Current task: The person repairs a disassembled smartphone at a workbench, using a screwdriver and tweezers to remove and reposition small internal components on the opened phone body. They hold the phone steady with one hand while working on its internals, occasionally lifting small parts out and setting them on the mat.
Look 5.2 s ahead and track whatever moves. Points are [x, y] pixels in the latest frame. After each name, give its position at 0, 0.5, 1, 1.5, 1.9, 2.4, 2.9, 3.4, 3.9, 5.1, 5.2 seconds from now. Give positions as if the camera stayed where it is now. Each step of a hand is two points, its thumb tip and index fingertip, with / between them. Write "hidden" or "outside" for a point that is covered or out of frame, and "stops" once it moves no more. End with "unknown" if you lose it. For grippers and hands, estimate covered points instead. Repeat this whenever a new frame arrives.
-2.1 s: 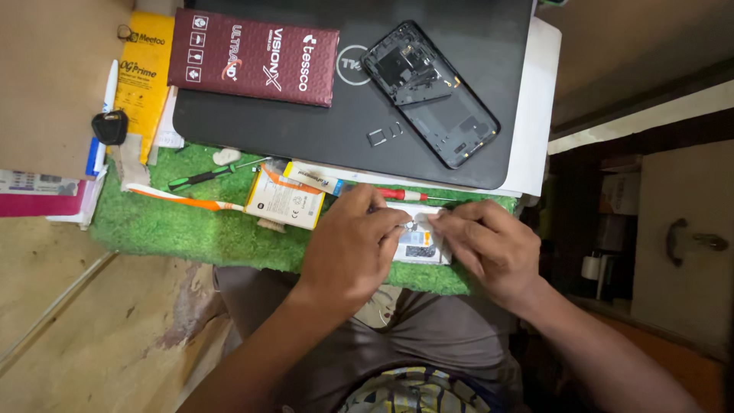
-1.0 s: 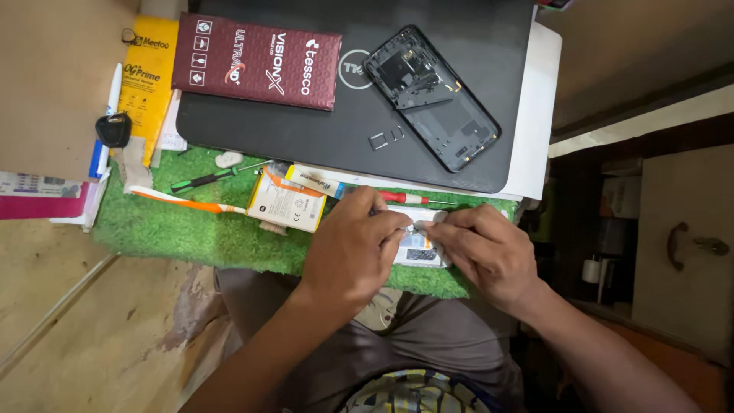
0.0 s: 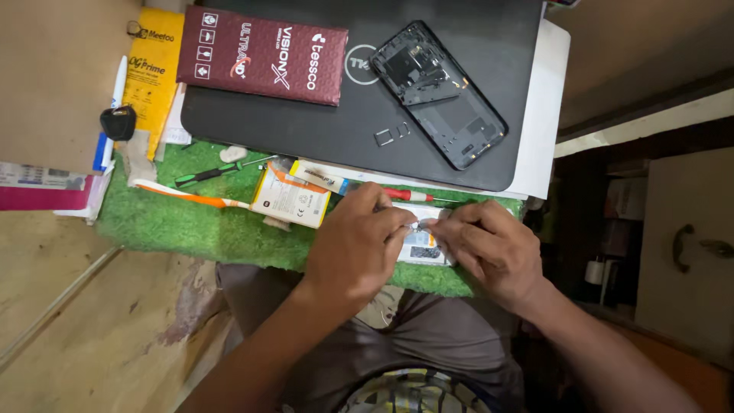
small dark circuit board: [413, 226] [413, 226] [411, 223] [408, 224] [406, 224] [403, 225] [426, 267] [429, 277] [430, 276] [443, 267] [444, 266]
metal blade with blue grip: [427, 224] [427, 224] [434, 223] [475, 219] [459, 211] [459, 214] [452, 263] [454, 279] [454, 280] [460, 277] [460, 277]
left hand: [406, 235]/[409, 220] [409, 235]/[410, 221] [406, 235]/[404, 198] [437, 267]/[449, 254] outside [403, 235]/[405, 217] [430, 277]/[428, 238] [441, 290]/[428, 229] [439, 287]/[429, 224] [442, 283]/[443, 257] [440, 279]/[445, 255]
right hand: [440, 238]/[435, 223] [443, 240]/[435, 222] [442, 238]/[438, 221] [483, 220]/[484, 212] [466, 225]/[463, 215] [460, 220]/[462, 206] [454, 280]/[467, 271] [466, 299]/[464, 281] [457, 293]/[462, 284] [464, 291]/[473, 286] [464, 288]/[474, 285]

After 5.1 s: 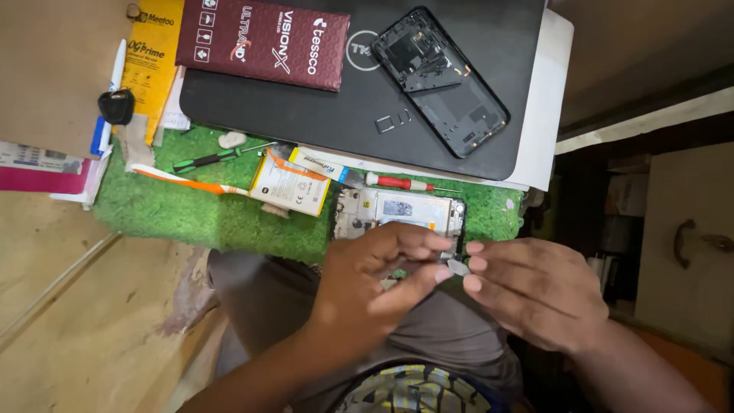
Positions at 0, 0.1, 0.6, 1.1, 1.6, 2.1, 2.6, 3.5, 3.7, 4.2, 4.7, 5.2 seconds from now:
metal blade with blue grip: [460, 268] [459, 268] [462, 267] [459, 267] [458, 270] [463, 267] [465, 266] [473, 257] [469, 258] [458, 271] [458, 277] [456, 271]
right hand: [464, 283]/[473, 277] [464, 280]/[473, 276] [461, 285]/[476, 277] [461, 280]/[468, 267] [462, 283]/[469, 274] [467, 279]/[472, 268] [468, 272]/[474, 266] [490, 265]/[490, 252] [484, 265]/[487, 256] [463, 283]/[469, 273] [464, 297]/[468, 280] [459, 293]/[463, 271]

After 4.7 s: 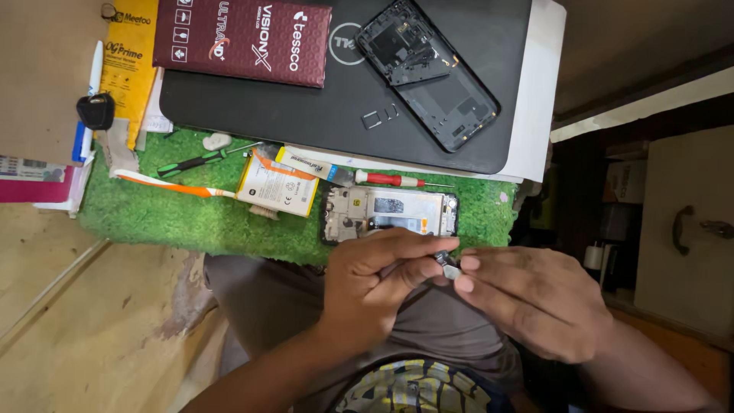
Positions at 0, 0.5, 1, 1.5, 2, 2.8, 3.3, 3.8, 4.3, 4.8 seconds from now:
small dark circuit board: [442, 258] [439, 255] [438, 252] [440, 254] [442, 262] [441, 270] [444, 270] [444, 273] stops
left hand: [439, 266]/[450, 239] [434, 258]/[450, 246] [422, 252]/[441, 237] [426, 253]/[447, 237] [428, 254]/[447, 239] [436, 264]/[451, 241] stops
right hand: [460, 292]/[462, 276] [455, 289]/[458, 267] [447, 281]/[448, 264] [454, 280]/[453, 264] [470, 285]/[462, 265] [460, 284]/[461, 267] [459, 280]/[465, 267] [461, 273]/[464, 266] [463, 275]/[464, 265] [468, 267]/[471, 261]

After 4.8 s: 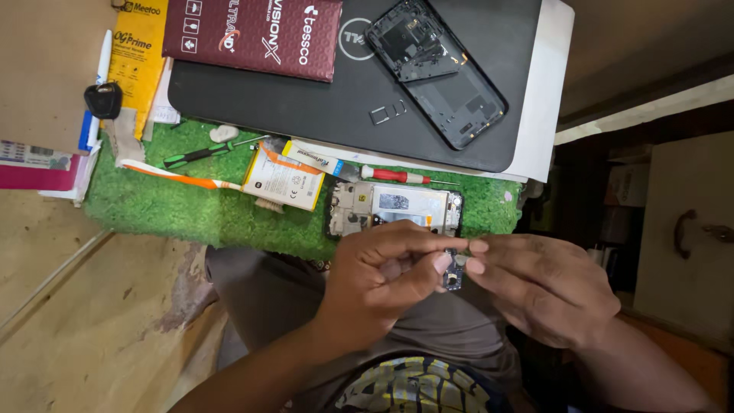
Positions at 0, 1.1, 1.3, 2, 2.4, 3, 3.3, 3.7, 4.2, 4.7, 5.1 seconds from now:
small dark circuit board: [452, 271] [445, 264] [441, 260] [430, 215] [435, 223] [449, 227] [464, 225] [450, 233] [395, 189] [409, 142] [408, 141]
metal blade with blue grip: [462, 260] [454, 258] [451, 257] [467, 195] [460, 199] [487, 211] [501, 217] [509, 217] [496, 215] [483, 214] [474, 214]
left hand: [440, 265]/[459, 244] [434, 260]/[452, 236] [430, 253]/[445, 233] [407, 222]/[411, 214] [407, 219]/[416, 214] [431, 241]/[433, 229] [456, 255]/[455, 234] [450, 251]/[441, 216] [394, 207]/[395, 157] [415, 163]/[405, 118] [434, 280]/[443, 228]
right hand: [470, 266]/[475, 260] [467, 263]/[463, 256] [462, 265]/[462, 255] [492, 214]/[478, 195] [464, 234]/[466, 206] [474, 219]/[464, 217] [477, 216]/[480, 206] [475, 220]/[484, 194] [436, 269]/[454, 177] [421, 282]/[449, 192] [481, 221]/[472, 209]

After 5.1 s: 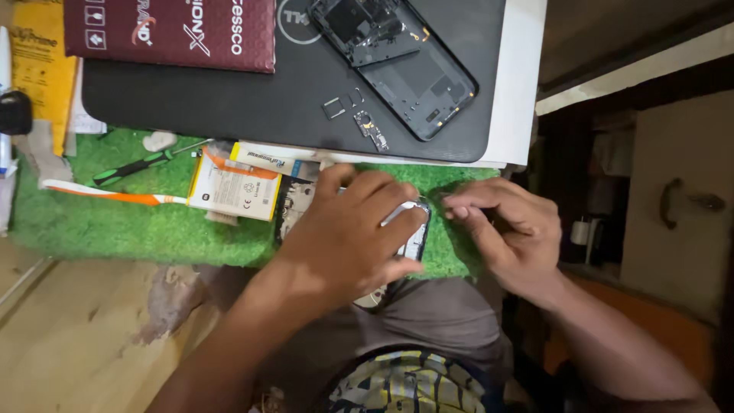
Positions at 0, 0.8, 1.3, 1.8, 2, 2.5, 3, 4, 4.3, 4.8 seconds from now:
metal blade with blue grip: [454, 200] [465, 204] [456, 210] [453, 225] [440, 235] [433, 237] [458, 240] [452, 223] stops
opened smartphone body: [354, 223] [363, 238] stops
left hand: [416, 273]/[421, 220] [431, 273]/[412, 214] [419, 275]/[419, 219] [422, 282]/[407, 224] [422, 285]/[407, 228] stops
right hand: [463, 206]/[451, 196] [465, 212]/[462, 193] [458, 222]/[461, 200] [453, 231]/[462, 211] [447, 241]/[452, 234] [432, 253]/[441, 240] [452, 242]/[458, 225] [453, 229]/[448, 215] stops

